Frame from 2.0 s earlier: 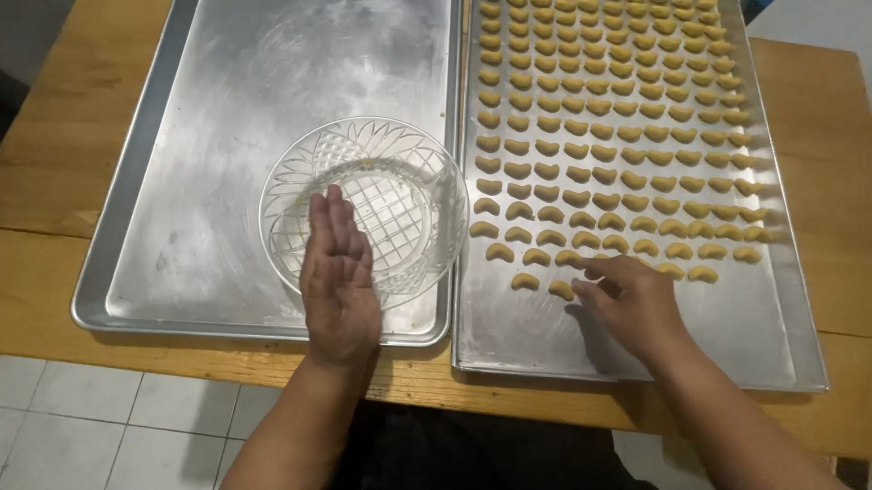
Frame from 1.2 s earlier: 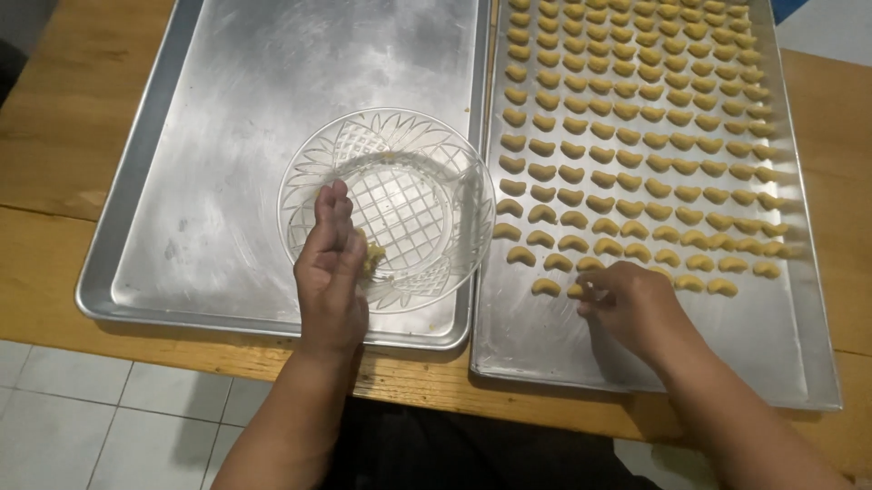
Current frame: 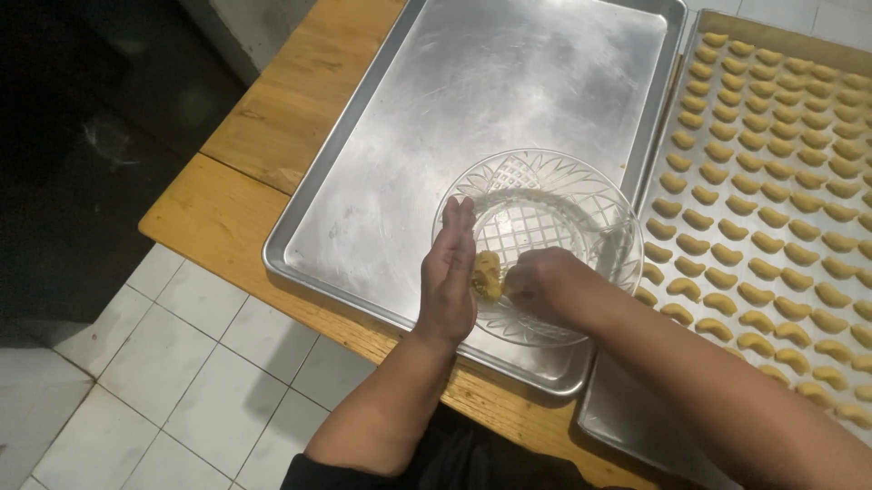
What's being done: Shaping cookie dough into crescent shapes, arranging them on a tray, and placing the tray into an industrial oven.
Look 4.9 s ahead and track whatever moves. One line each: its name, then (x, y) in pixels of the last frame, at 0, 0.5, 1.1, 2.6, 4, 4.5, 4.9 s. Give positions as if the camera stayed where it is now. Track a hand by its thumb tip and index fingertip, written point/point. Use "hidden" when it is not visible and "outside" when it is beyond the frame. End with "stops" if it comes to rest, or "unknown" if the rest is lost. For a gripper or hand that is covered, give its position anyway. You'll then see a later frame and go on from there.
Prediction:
crescent-shaped dough piece: (508, 287) (532, 291) hidden hidden hidden hidden hidden
left hand: (467, 235)/(453, 200) (522, 249)/(557, 234) (489, 250)/(553, 238) (652, 294)/(797, 325) (657, 327)/(776, 332) (639, 329)/(721, 308) (674, 350)/(784, 314)
right hand: (514, 302)/(506, 293) (569, 332)/(532, 300) (535, 312)/(517, 306) (661, 343)/(768, 281) (649, 481)/(761, 374) (673, 432)/(768, 340) (660, 413)/(750, 322)

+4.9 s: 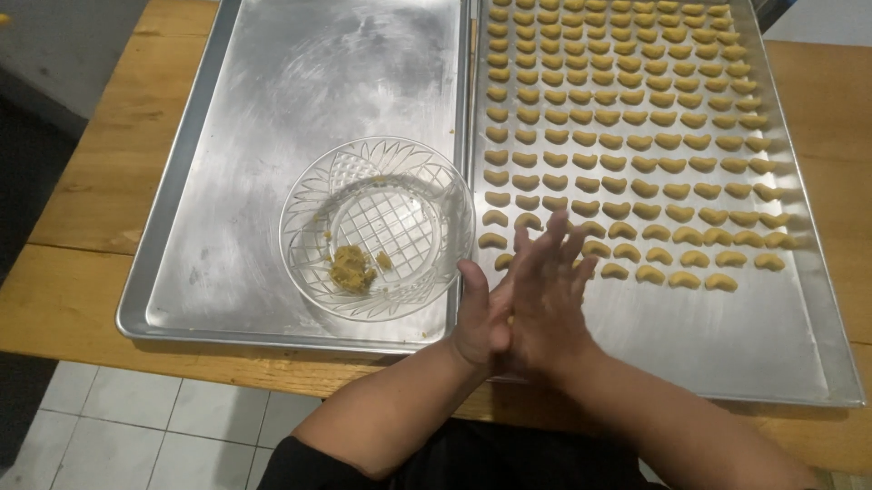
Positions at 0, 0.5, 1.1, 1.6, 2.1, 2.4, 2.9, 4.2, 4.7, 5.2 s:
crescent-shaped dough piece: hidden (524, 310) (568, 301) (600, 295) (608, 294) stops
crescent-shaped dough piece: hidden hidden hidden hidden hidden hidden (376, 263) (419, 290) hidden hidden
left hand: (457, 278)/(559, 217) (457, 252)/(535, 223) (588, 292)/(580, 255) (511, 263)/(504, 222) (462, 264)/(463, 222) (336, 259)/(330, 219) (299, 250)/(285, 212) (389, 243)/(447, 222) (448, 236)/(498, 237) (496, 269)/(587, 233)
right hand: (494, 337)/(539, 233) (527, 335)/(538, 298) (579, 348)/(586, 362) (611, 300)/(609, 284) (599, 308)/(614, 282) (497, 298)/(485, 282) (359, 286)/(372, 256) (408, 311)/(417, 276) (505, 317)/(524, 206) (529, 338)/(584, 230)

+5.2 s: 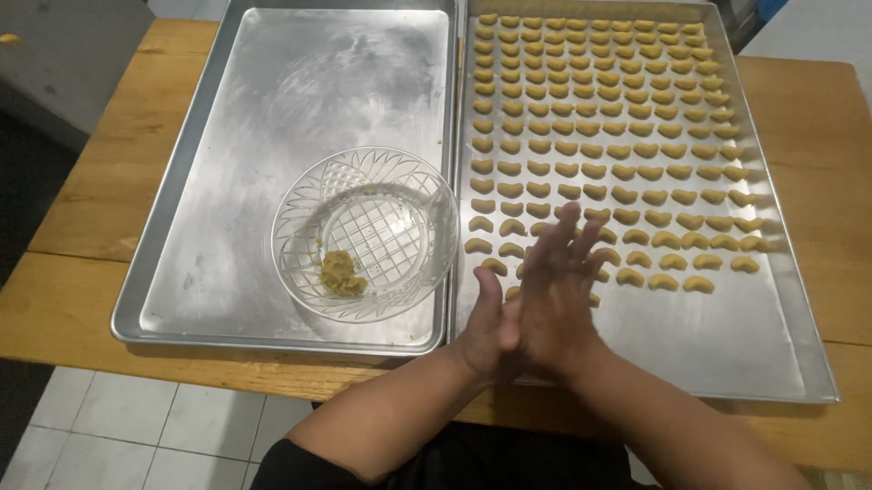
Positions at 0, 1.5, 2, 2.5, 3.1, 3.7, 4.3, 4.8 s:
crescent-shaped dough piece: hidden hidden hidden hidden (521, 321) (581, 310) (630, 301) (626, 297)
left hand: (475, 271)/(563, 238) (435, 269)/(527, 236) (440, 314)/(544, 229) (452, 291)/(544, 240) (462, 257)/(561, 249) (602, 286)/(597, 258) (565, 268)/(560, 240) (474, 264)/(470, 225)
right hand: (504, 337)/(554, 232) (475, 358)/(515, 243) (484, 291)/(554, 216) (502, 306)/(569, 224) (559, 320)/(571, 262) (597, 357)/(596, 358) (636, 304)/(635, 290) (621, 309)/(631, 284)

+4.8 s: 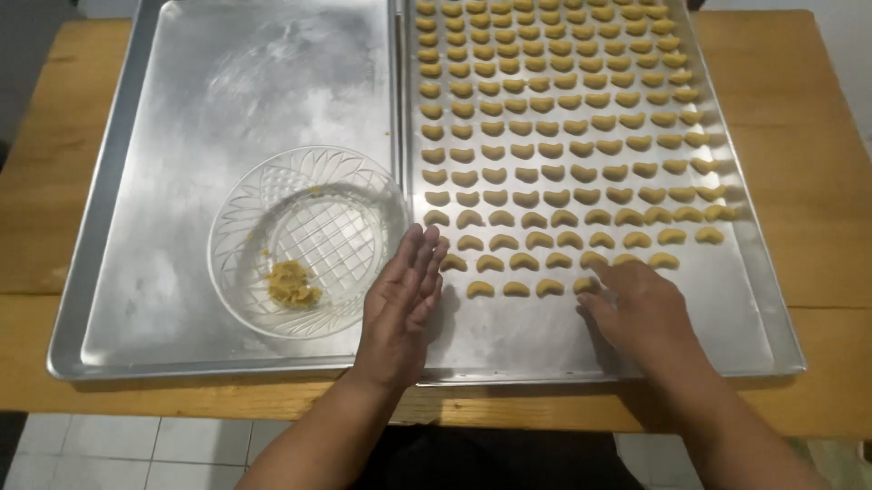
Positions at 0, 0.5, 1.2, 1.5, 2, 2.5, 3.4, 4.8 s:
crescent-shaped dough piece: hidden hidden hidden (286, 288) (334, 320) hidden hidden hidden
left hand: (411, 273)/(410, 228) (200, 278)/(205, 236) (207, 271)/(219, 232) (226, 266)/(251, 230) (334, 246)/(404, 228) (384, 250)/(477, 254) (391, 273)/(510, 252) (386, 316)/(468, 242)
right hand: (581, 296)/(591, 269) (345, 306)/(334, 290) (321, 296)/(320, 293) (326, 272)/(323, 265) (368, 320)/(360, 287) (430, 351)/(437, 243) (455, 322)/(500, 207) (431, 397)/(454, 262)

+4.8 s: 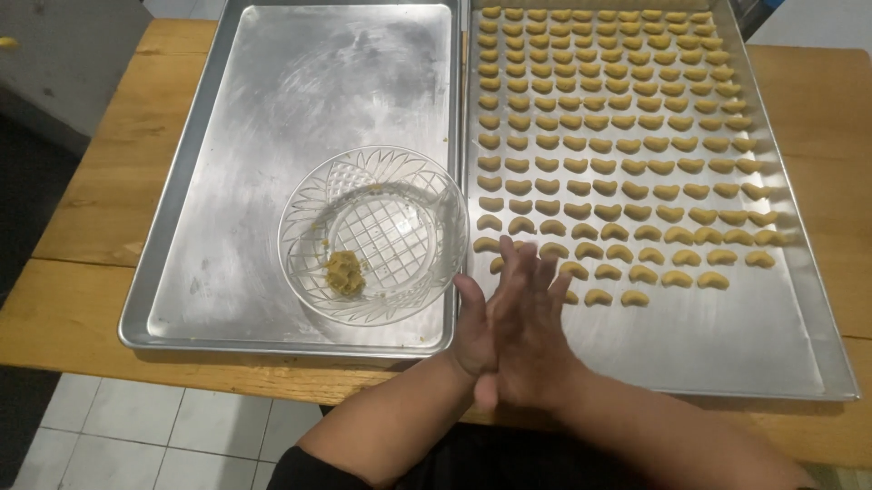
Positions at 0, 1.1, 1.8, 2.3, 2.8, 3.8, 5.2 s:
crescent-shaped dough piece: hidden (516, 319) (556, 333) (650, 306) (678, 301) stops
left hand: (451, 311)/(535, 247) (445, 262)/(565, 242) (536, 281)/(544, 236) (583, 291)/(584, 258) (576, 287)/(588, 268) (309, 260)/(313, 225) (302, 247)/(296, 220)
right hand: (499, 390)/(533, 263) (536, 334)/(550, 211) (548, 346)/(543, 324) (641, 317)/(639, 296) (675, 304)/(677, 294) (506, 296)/(490, 282) (390, 273)/(381, 272)

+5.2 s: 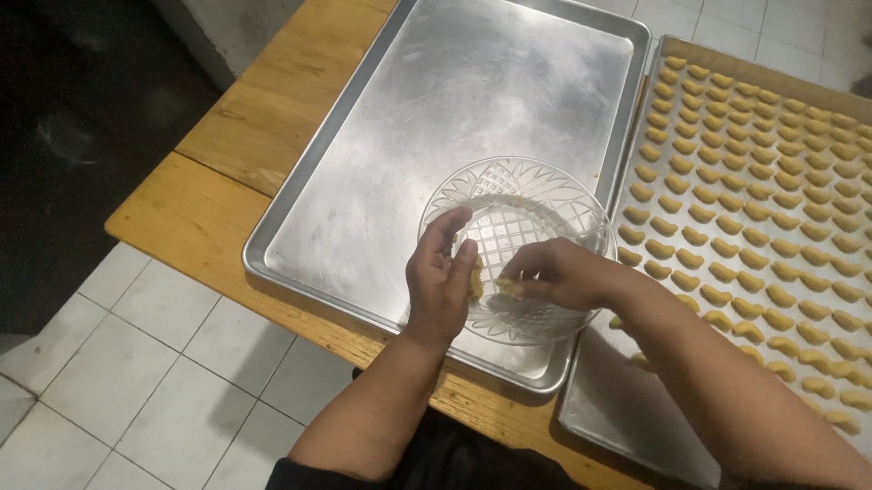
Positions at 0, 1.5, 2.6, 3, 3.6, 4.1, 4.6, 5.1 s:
crescent-shaped dough piece: (508, 287) hidden hidden hidden (654, 383) (675, 406) (684, 363) (615, 334)
left hand: (470, 243)/(463, 213) (620, 301)/(735, 319) (647, 335)/(753, 318) (639, 332)/(729, 317) (598, 304)/(704, 315) (686, 347)/(689, 296) (627, 330)/(624, 275) (538, 287)/(539, 241)
right hand: (516, 290)/(504, 285) (655, 394)/(732, 291) (678, 373)/(778, 314) (685, 371)/(799, 315) (733, 416)/(771, 327) (667, 420)/(675, 400) (686, 369)/(691, 355) (623, 335)/(626, 329)

